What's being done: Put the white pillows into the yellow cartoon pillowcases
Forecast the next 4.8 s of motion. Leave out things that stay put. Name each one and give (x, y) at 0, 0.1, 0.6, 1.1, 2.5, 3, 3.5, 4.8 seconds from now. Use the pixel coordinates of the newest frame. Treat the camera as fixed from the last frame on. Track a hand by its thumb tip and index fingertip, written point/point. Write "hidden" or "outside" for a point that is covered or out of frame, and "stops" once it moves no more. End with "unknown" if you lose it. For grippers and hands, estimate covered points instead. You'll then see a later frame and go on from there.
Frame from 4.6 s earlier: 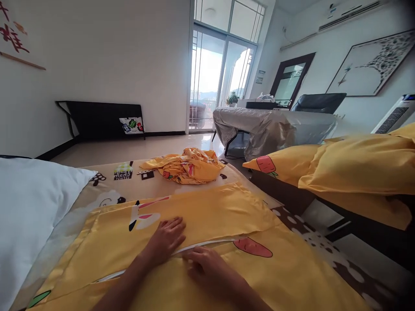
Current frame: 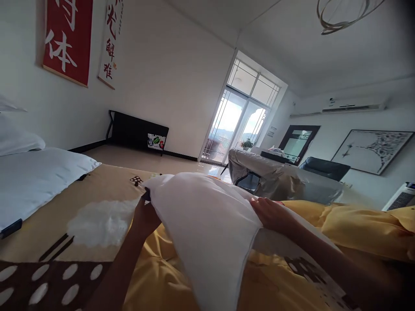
white pillow: (211, 229) (210, 230) (226, 255) (238, 260) (245, 255) (248, 252) (235, 241) (253, 259)
left hand: (153, 193)/(160, 195) (154, 197)/(158, 197) (169, 204)/(173, 208) unknown
right hand: (257, 207)/(248, 207) (259, 207)/(250, 207) (244, 276)/(235, 257) (200, 299)/(191, 278) (208, 245)/(203, 239) (200, 240)/(196, 237) (225, 270)/(218, 223) (250, 248)/(248, 254)

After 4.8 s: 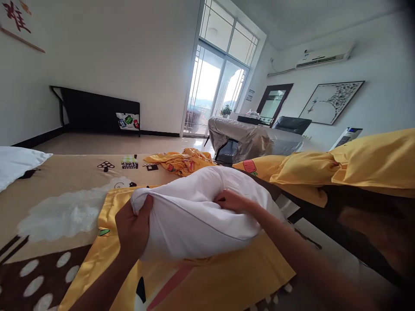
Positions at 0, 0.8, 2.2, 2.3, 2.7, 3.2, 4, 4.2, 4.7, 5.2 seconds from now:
yellow cartoon pillowcase: (188, 276) (188, 276) (172, 268) (171, 268) (165, 257) (145, 270) (153, 270) (156, 273) (163, 267) (170, 271)
white pillow: (211, 212) (214, 215) (225, 207) (226, 206) (219, 206) (226, 203) (227, 204) (228, 207) (230, 203) (233, 204)
left hand: (150, 196)/(150, 205) (162, 200)/(161, 210) unknown
right hand: (217, 203)/(216, 208) (162, 217)/(166, 195) (181, 185)/(181, 182) (181, 185)/(181, 178) (189, 174)/(194, 179) (161, 222)/(163, 215) (164, 205)/(163, 202) (160, 215)/(160, 215) (162, 203)/(163, 204) (160, 201)/(160, 202)

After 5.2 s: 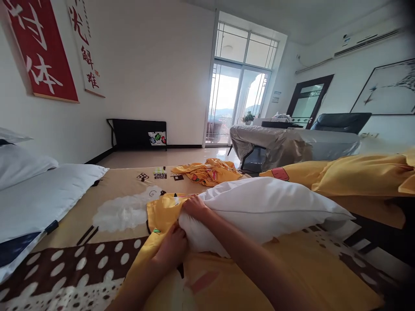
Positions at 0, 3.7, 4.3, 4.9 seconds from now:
yellow cartoon pillowcase: (198, 272) (209, 241) (202, 227) (193, 229)
white pillow: (259, 214) (251, 213) (265, 208) (255, 204)
left hand: (188, 244)/(189, 242) (161, 213)/(166, 214) (177, 193)/(176, 201) (182, 209)/(180, 204)
right hand: (186, 207)/(187, 207) (171, 239)/(171, 236) (183, 199)/(186, 198) (187, 207)/(184, 205)

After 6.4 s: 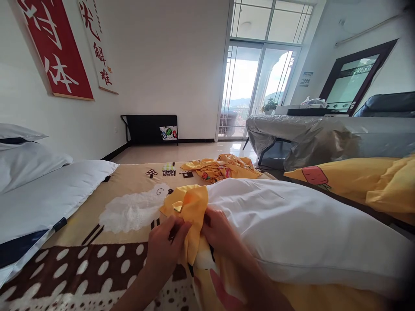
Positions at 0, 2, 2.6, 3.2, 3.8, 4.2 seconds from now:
yellow cartoon pillowcase: (201, 251) (196, 248) (195, 234) (198, 239) (203, 256) (203, 255)
white pillow: (298, 232) (304, 234) (301, 233) (300, 233) (310, 242) (307, 239)
left hand: (189, 223)/(182, 236) (183, 217)/(179, 223) (163, 210)/(164, 214) (158, 217)/(158, 217) (191, 249)/(192, 241) (199, 239)/(190, 253)
right hand: (198, 220)/(197, 225) (188, 226)/(190, 233) (185, 243)/(197, 260) (203, 258)/(224, 276) (214, 244)/(215, 262) (193, 241)/(193, 246)

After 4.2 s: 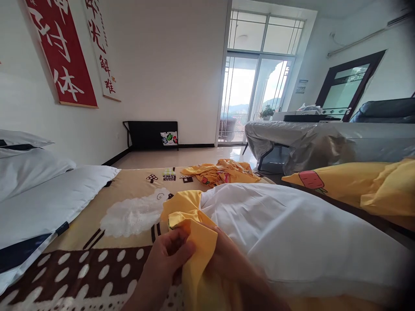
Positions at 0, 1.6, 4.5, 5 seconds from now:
yellow cartoon pillowcase: (201, 255) (196, 237) (181, 254) (181, 245)
white pillow: (295, 238) (293, 232) (265, 245) (263, 239)
left hand: (196, 238)/(189, 253) (143, 209)/(131, 217) unknown
right hand: (191, 242)/(191, 247) (186, 243)/(195, 247) (174, 214)/(178, 214) (185, 198)/(187, 197)

